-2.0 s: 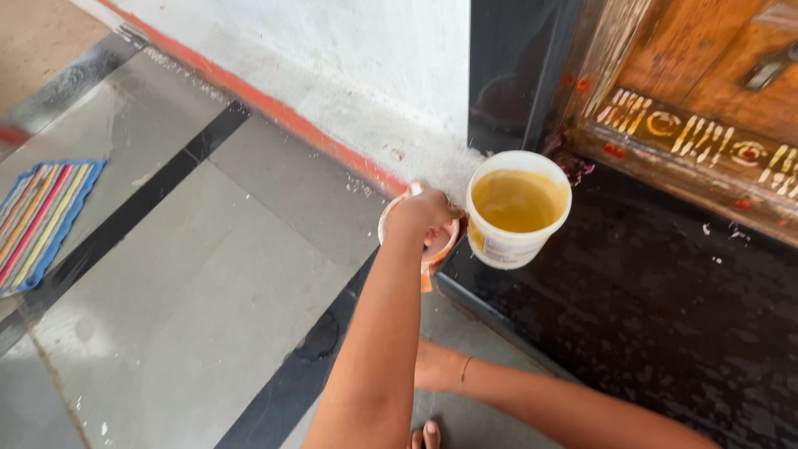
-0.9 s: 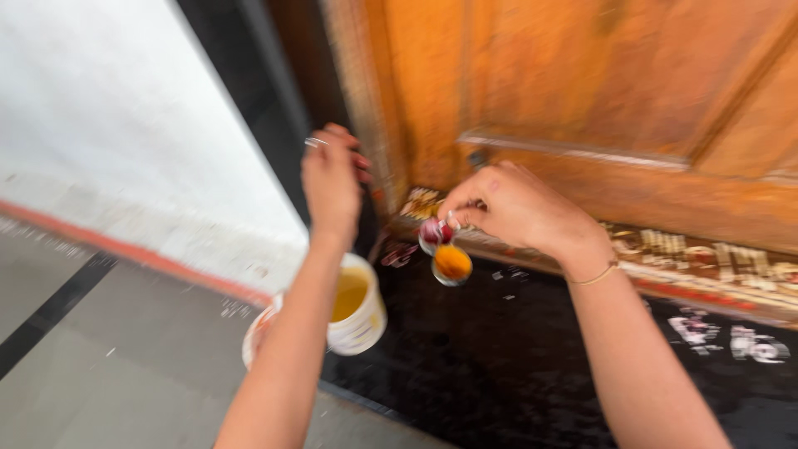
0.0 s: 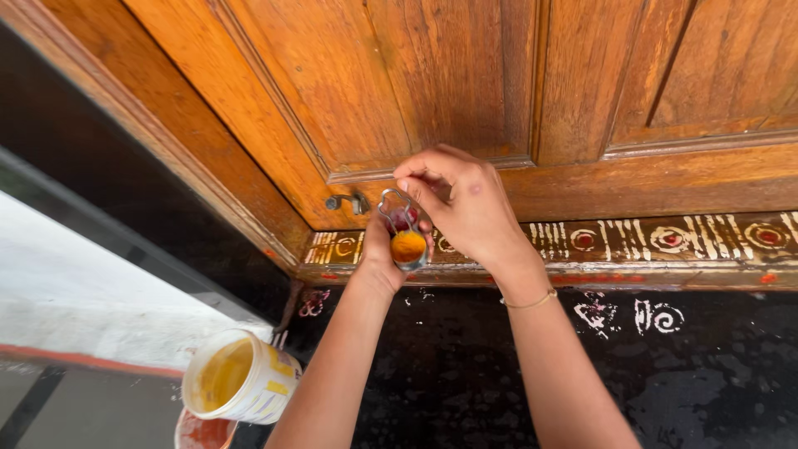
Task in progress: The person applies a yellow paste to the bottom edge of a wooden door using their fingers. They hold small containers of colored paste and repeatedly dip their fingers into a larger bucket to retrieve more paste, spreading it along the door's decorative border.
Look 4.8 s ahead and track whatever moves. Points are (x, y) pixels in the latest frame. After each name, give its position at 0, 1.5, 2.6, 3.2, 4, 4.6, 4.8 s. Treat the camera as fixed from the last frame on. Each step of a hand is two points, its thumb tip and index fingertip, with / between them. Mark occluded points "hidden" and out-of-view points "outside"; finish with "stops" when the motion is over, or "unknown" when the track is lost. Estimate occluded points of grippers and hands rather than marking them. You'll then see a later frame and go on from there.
steel twin-cup holder with yellow and red powder: (405, 234) (330, 268) (353, 257) (387, 253) (395, 251) (438, 249) (447, 246)
left hand: (383, 198)/(420, 213) (300, 270)/(320, 261) (323, 258)/(339, 249) (355, 250)/(375, 242) (364, 246)/(383, 240) (404, 238)/(427, 234) (412, 236)/(437, 234)
right hand: (405, 184)/(401, 176) (348, 229)/(336, 216) (403, 252)/(390, 238) (430, 252)/(418, 234) (476, 245)/(460, 230) (462, 260)/(444, 251) (465, 269)/(449, 257)

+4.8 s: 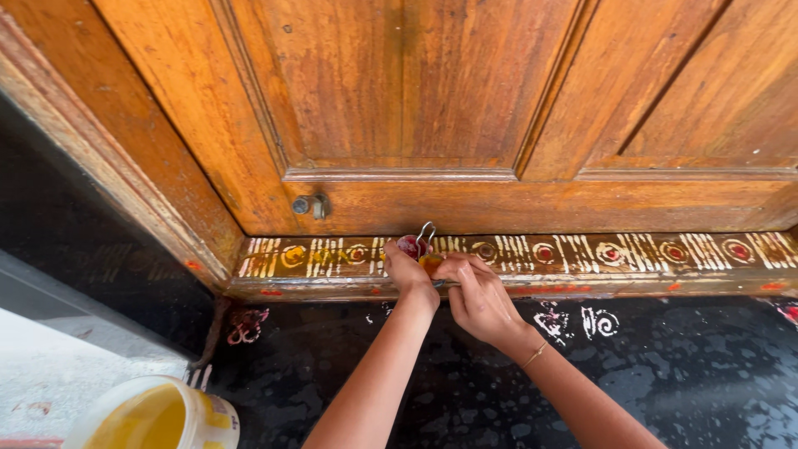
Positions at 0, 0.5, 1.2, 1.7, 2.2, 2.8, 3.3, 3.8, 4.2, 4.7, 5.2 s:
steel twin-cup holder with yellow and red powder: (421, 256) (434, 257) (462, 265) (481, 263) (490, 252) (523, 270) (583, 273) (618, 263) (622, 261) (635, 257) (636, 256)
left hand: (385, 245)/(410, 242) (397, 244)/(421, 242) (430, 245)/(456, 246) (449, 245)/(473, 246) (458, 236)/(484, 238) (495, 246)/(524, 248) (550, 251)/(583, 257) (589, 240)/(606, 247) (593, 241)/(616, 246) (609, 237)/(621, 239) (610, 237)/(621, 236)
right hand: (458, 281)/(443, 268) (518, 250)/(516, 228) (581, 261)/(567, 247) (587, 248)/(585, 237) (529, 275)/(523, 261) (661, 261)/(659, 239) (709, 261)/(708, 243) (702, 279)/(697, 261) (664, 283)/(665, 261) (778, 263)/(791, 241) outside/(795, 236)

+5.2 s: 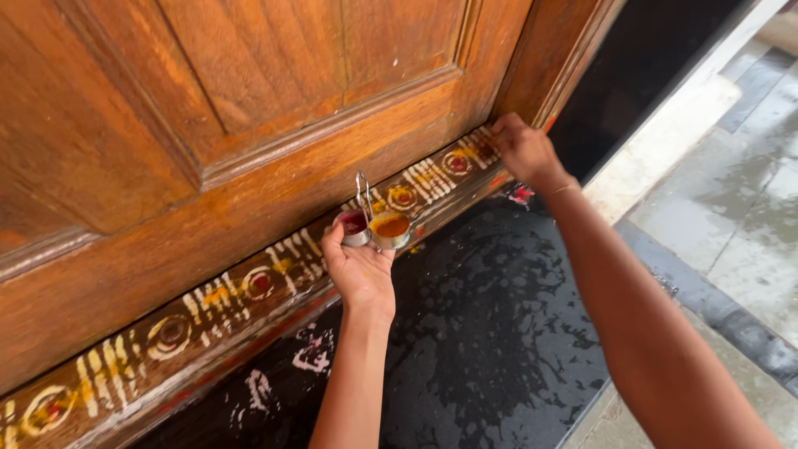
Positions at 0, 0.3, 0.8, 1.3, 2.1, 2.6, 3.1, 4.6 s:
steel twin-cup holder with yellow and red powder: (372, 229) (346, 249) (329, 259) (330, 258) (359, 237) (359, 241) (361, 244) (260, 289)
left hand: (333, 224)/(347, 214) (310, 232)/(336, 225) (294, 244)/(321, 234) (295, 245)/(320, 231) (318, 226)/(345, 219) (319, 230)/(346, 221) (321, 231)/(345, 224) (207, 267)/(249, 258)
right hand: (509, 143)/(499, 125) (433, 217)/(431, 177) (453, 201)/(449, 165) (480, 171)/(476, 141) (459, 174)/(455, 143) (482, 163)/(490, 135) (478, 153)/(496, 148) (408, 230)/(402, 193)

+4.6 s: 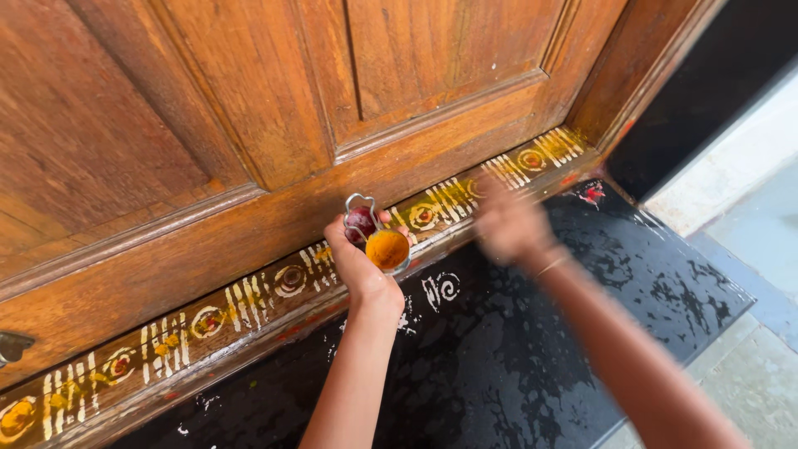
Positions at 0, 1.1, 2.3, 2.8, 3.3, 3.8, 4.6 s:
steel twin-cup holder with yellow and red powder: (375, 239) (369, 244) (79, 335) (53, 379) outside outside outside
left hand: (339, 217)/(370, 214) (333, 222)/(365, 219) (1, 338)/(52, 310) outside outside outside outside
right hand: (490, 211)/(487, 179) (364, 301)/(363, 265) (367, 258)/(373, 215) outside/(34, 448) (87, 410)/(102, 347) outside outside

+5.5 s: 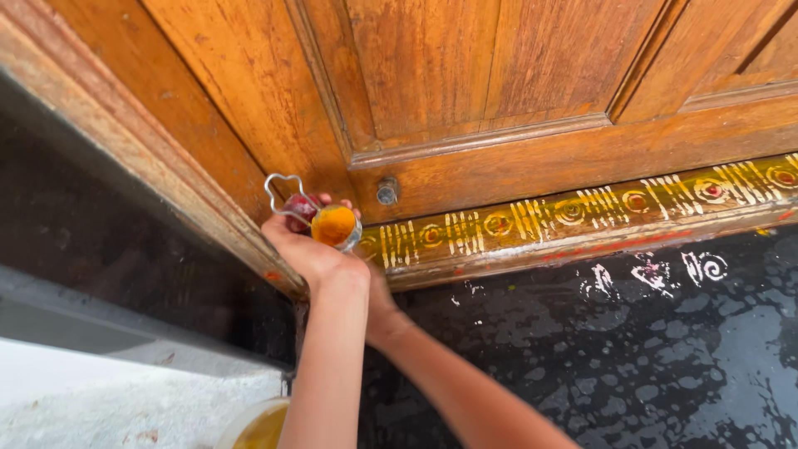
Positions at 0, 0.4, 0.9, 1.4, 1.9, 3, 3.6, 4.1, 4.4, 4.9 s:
steel twin-cup holder with yellow and red powder: (320, 220) (371, 223) (485, 218) (557, 221) (586, 231) (668, 214) (665, 223) (710, 206) (732, 206) (746, 219)
left hand: (282, 212)/(308, 202) (327, 220)/(352, 208) (445, 204)/(471, 196) (519, 201)/(544, 195) (556, 209)/(582, 208) (640, 188)/(669, 191) (640, 194)/(677, 197) (689, 175)/(724, 182) (713, 178)/(745, 188) (726, 189)/(756, 198)
right hand: (330, 275)/(329, 237) (436, 244)/(439, 207) (505, 240)/(513, 201) (647, 202)/(671, 171) (717, 203)/(727, 171) (588, 246)/(602, 219) (686, 233)/(689, 195) outside outside outside

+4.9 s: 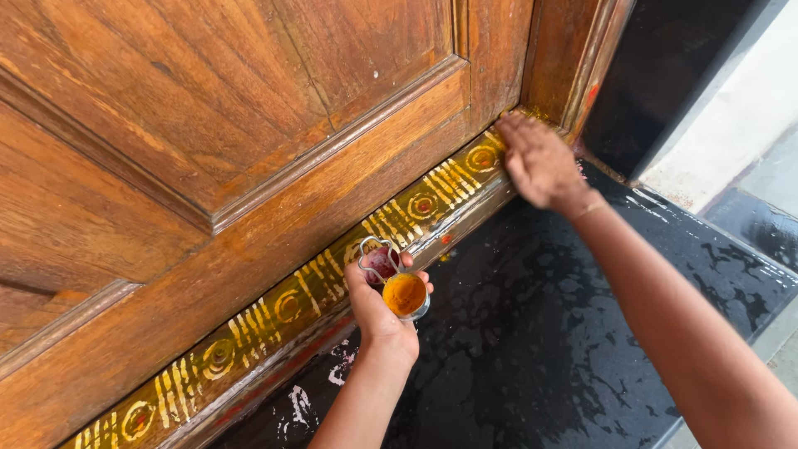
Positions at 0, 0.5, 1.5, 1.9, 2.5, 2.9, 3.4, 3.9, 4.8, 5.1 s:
steel twin-cup holder with yellow and red powder: (394, 282) (345, 330) outside (239, 413) (396, 316) (382, 334) outside outside outside outside
left hand: (362, 259)/(392, 253) (309, 306)/(344, 302) outside (195, 382)/(237, 381) (364, 282)/(398, 291) (346, 299)/(381, 304) outside outside outside outside
right hand: (505, 154)/(501, 135) (527, 174)/(530, 142) (151, 397)/(144, 369) (495, 169)/(524, 174) (566, 138)/(599, 146) (502, 166)/(546, 165) (137, 388)/(121, 415) outside outside outside

